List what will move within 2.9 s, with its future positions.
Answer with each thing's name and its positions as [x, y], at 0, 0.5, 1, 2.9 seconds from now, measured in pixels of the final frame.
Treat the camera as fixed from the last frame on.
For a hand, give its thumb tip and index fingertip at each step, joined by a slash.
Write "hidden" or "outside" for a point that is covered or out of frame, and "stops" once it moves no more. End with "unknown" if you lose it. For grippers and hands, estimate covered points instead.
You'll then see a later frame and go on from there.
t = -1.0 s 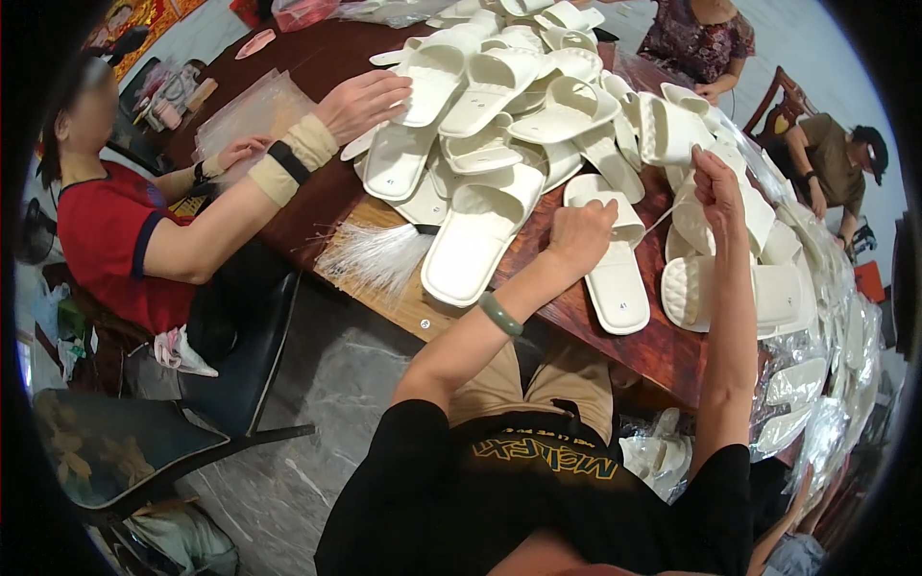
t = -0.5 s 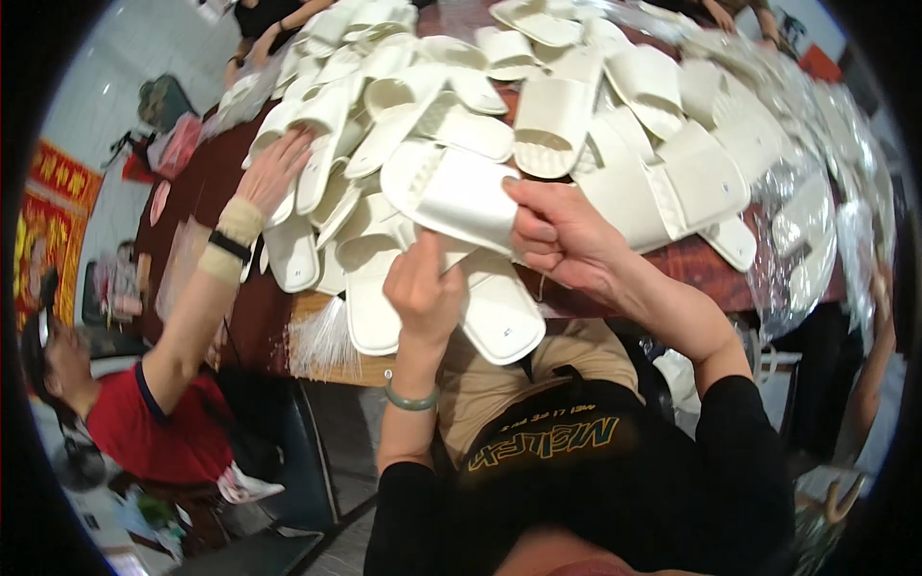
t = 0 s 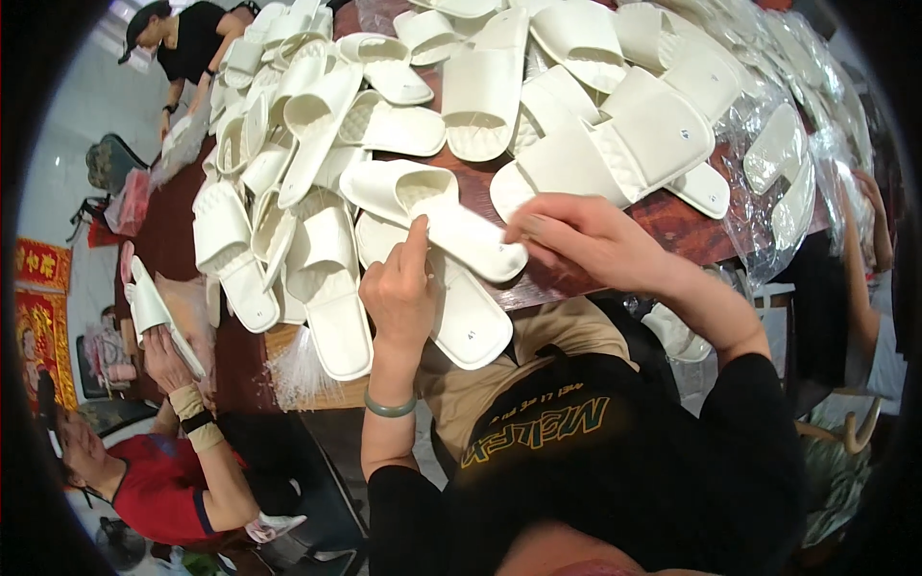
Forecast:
white slide slipper: [435, 217] [426, 206] [426, 206] [400, 177]
white slide slipper: [568, 171] [568, 171] [527, 126] [510, 104]
left hand: [412, 262]/[421, 215] [423, 254]/[429, 211] [436, 252]/[443, 210] [461, 219]/[441, 177]
right hand: [531, 235]/[512, 242] [572, 136]/[558, 84] [515, 82]/[521, 80] [510, 221]/[466, 168]

